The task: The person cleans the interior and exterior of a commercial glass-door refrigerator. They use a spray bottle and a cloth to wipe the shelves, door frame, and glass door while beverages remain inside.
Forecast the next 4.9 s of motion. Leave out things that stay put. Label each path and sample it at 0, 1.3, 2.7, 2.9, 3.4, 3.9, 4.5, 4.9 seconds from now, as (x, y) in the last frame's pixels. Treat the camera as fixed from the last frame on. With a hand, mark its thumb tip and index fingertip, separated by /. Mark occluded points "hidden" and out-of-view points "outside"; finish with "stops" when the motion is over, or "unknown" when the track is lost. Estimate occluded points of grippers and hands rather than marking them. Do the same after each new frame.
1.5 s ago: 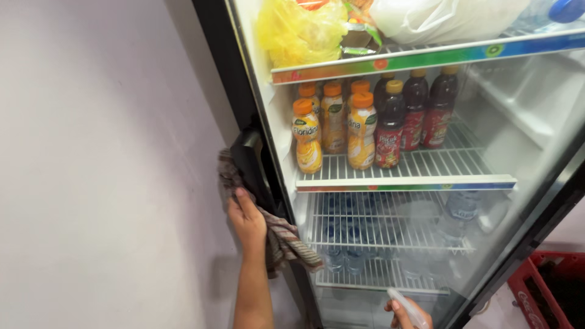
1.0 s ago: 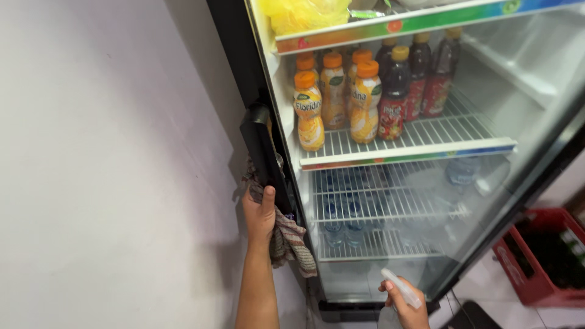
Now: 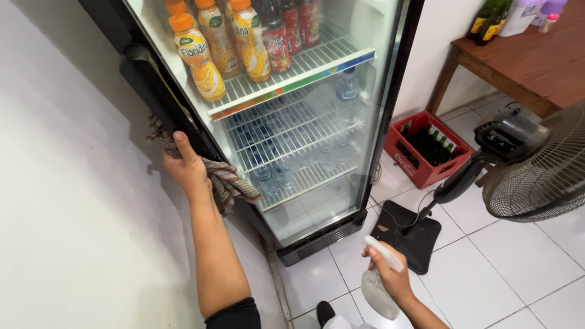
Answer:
striped brown cleaning cloth: (215, 175) (350, 265) (317, 248) (290, 224) (262, 126) (299, 128) (314, 116) (274, 139)
clear spray bottle with white trigger: (380, 281) outside (402, 295) (385, 269) (361, 225) (345, 204) (336, 179) (331, 164)
black-framed glass refrigerator door: (279, 114) (398, 167) (456, 160) (437, 151) stops
left hand: (178, 133)/(183, 130) (354, 253)/(358, 238) (308, 231)/(313, 227) (273, 218)/(283, 211) (270, 133)/(262, 117) (313, 124)/(317, 112) (319, 121)/(323, 110) (283, 136)/(282, 134)
right hand: (372, 250)/(365, 250) outside/(438, 322) (390, 283)/(386, 274) (382, 254)/(374, 245) (363, 204)/(358, 201) (345, 183)/(341, 181) (337, 159)/(333, 157) (339, 146)/(335, 144)

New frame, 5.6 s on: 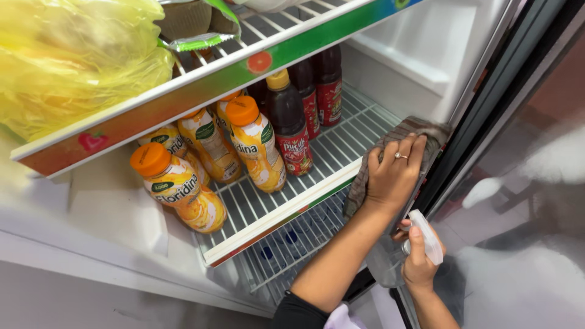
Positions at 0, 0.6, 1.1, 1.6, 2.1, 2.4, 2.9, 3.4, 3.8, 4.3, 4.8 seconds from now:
striped brown cleaning cloth: (393, 151) (333, 233) (364, 250) (347, 261) (395, 205) (389, 185) (363, 195) (352, 195) (360, 208) (337, 211) (319, 215)
clear spray bottle with white trigger: (398, 256) (370, 274) (377, 287) (345, 291) outside outside (237, 318) stops
left hand: (416, 153)/(420, 137) (342, 241)/(351, 222) (357, 294)/(345, 264) (358, 304)/(331, 273) (289, 317)/(269, 306) (259, 316)/(237, 304) (249, 302)/(230, 291) (252, 310)/(239, 295) (252, 309)/(240, 294) (250, 315)/(237, 293) (252, 312)/(243, 296)
right hand: (415, 226)/(405, 220) (397, 275)/(367, 263) (392, 247)/(372, 234) outside/(328, 269) (409, 164)/(426, 157) (386, 171)/(391, 154) (362, 182)/(367, 166) (346, 179)/(352, 171) (376, 165)/(379, 155) (342, 192)/(341, 180) (296, 222)/(291, 199)

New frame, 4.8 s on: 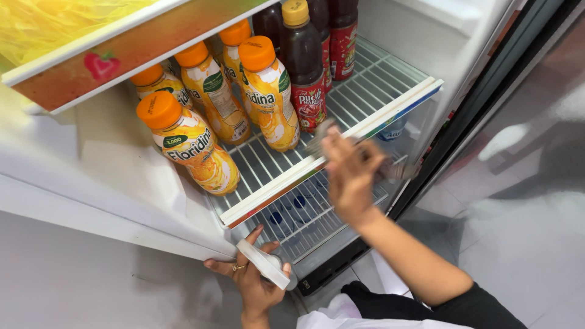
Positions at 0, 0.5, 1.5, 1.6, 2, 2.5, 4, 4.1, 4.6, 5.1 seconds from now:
striped brown cleaning cloth: (356, 154) (378, 153) (392, 137) (393, 140) (372, 217) (353, 262) (147, 272) (122, 268) (66, 264) (26, 266)
clear spray bottle with white trigger: (271, 268) (270, 265) (279, 275) (279, 279) (324, 298) (338, 305) outside outside outside outside
left hand: (288, 262)/(276, 249) (287, 262)/(274, 247) (293, 262)/(214, 266) (292, 266)/(213, 268) (341, 292)/(331, 279) (335, 300)/(335, 274) outside/(219, 293) outside/(216, 295) outside/(225, 293) outside/(227, 302)
right hand: (332, 164)/(324, 141) (407, 105)/(405, 86) (404, 134)/(403, 115) (403, 145)/(399, 129) (392, 187)/(378, 181) (380, 291)/(353, 218) (159, 264)/(126, 256) (147, 253)/(106, 246) (112, 250)/(33, 237) (30, 252)/outside

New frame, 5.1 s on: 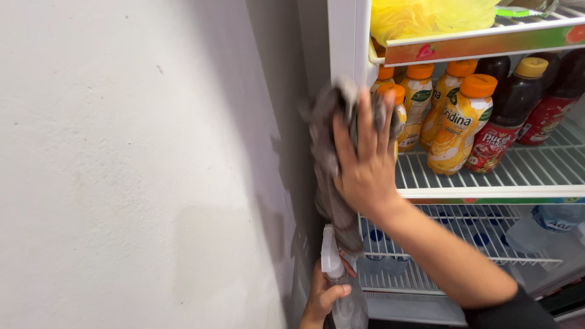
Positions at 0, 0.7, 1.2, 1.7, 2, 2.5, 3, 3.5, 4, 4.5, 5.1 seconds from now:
striped brown cleaning cloth: (334, 151) (329, 152) (366, 191) (349, 181) (351, 189) (359, 210) (371, 221) (510, 228) (565, 200) outside (562, 232)
clear spray bottle with white trigger: (343, 288) (339, 292) (344, 287) (342, 290) (341, 287) (340, 288) (339, 292) (335, 295) (425, 302) (459, 259) (457, 258)
left hand: (345, 288)/(350, 263) (341, 290)/(335, 233) (345, 287)/(349, 251) (342, 293)/(344, 246) (342, 291)/(346, 247) (341, 290)/(344, 260) (339, 287)/(340, 261) (337, 296)/(337, 277) (448, 303)/(436, 285) (468, 271)/(456, 254) (464, 270)/(455, 253)
right hand: (330, 146)/(335, 110) (336, 165)/(334, 135) (367, 197)/(386, 164) (329, 157)/(367, 92) (330, 165)/(354, 125) (353, 205)/(364, 176) (375, 221)/(383, 196) (521, 222)/(523, 205) (533, 193)/(540, 188) outside outside

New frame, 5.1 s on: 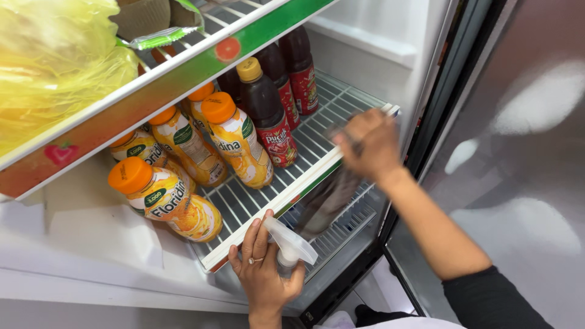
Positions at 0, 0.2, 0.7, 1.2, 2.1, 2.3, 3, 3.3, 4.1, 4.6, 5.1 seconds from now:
striped brown cleaning cloth: (338, 174) (369, 124) (374, 146) (381, 151) (409, 117) (386, 141) (388, 130) (404, 123) (377, 162) (374, 163) (373, 166)
right hand: (337, 139)/(347, 132) (357, 111)/(370, 109) (373, 106)/(388, 107) (393, 117)/(398, 111) (406, 95)/(416, 86) (363, 121)/(372, 114) (393, 106)/(398, 101) (397, 114)/(409, 110) (368, 142)/(365, 129) (361, 151)/(358, 139) (360, 143)/(362, 127)

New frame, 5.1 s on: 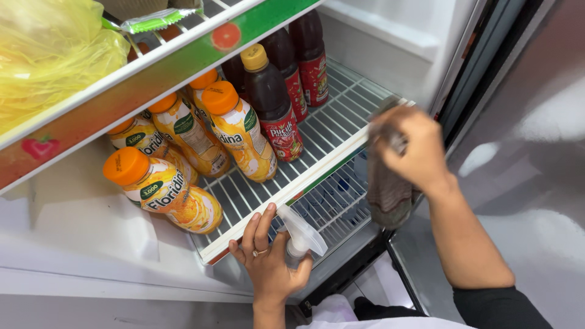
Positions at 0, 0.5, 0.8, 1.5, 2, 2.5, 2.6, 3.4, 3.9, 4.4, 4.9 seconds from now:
striped brown cleaning cloth: (388, 164) (343, 160) (374, 176) (335, 177) (343, 188) (311, 205) (309, 210) (261, 197) (232, 250) (217, 273) (206, 266)
clear spray bottle with white trigger: (299, 239) (298, 241) (299, 241) (297, 238) (286, 251) (222, 318) (225, 319) (225, 326) outside outside outside
left hand: (307, 252)/(291, 242) (306, 252)/(289, 244) (306, 253)/(290, 244) (301, 256)/(288, 247) (290, 268)/(275, 255) (239, 306)/(224, 296) (239, 307)/(226, 294) outside/(238, 309) outside/(230, 313) outside/(226, 320) outside/(227, 322)
right hand: (377, 140)/(379, 122) (326, 178)/(328, 166) (360, 142)/(362, 135) (323, 170)/(325, 161) (329, 143)/(336, 135) (302, 178)/(301, 165) (299, 185)/(295, 172) (266, 222)/(242, 212) (234, 242)/(207, 234) (213, 259)/(184, 251) (201, 271)/(173, 262)

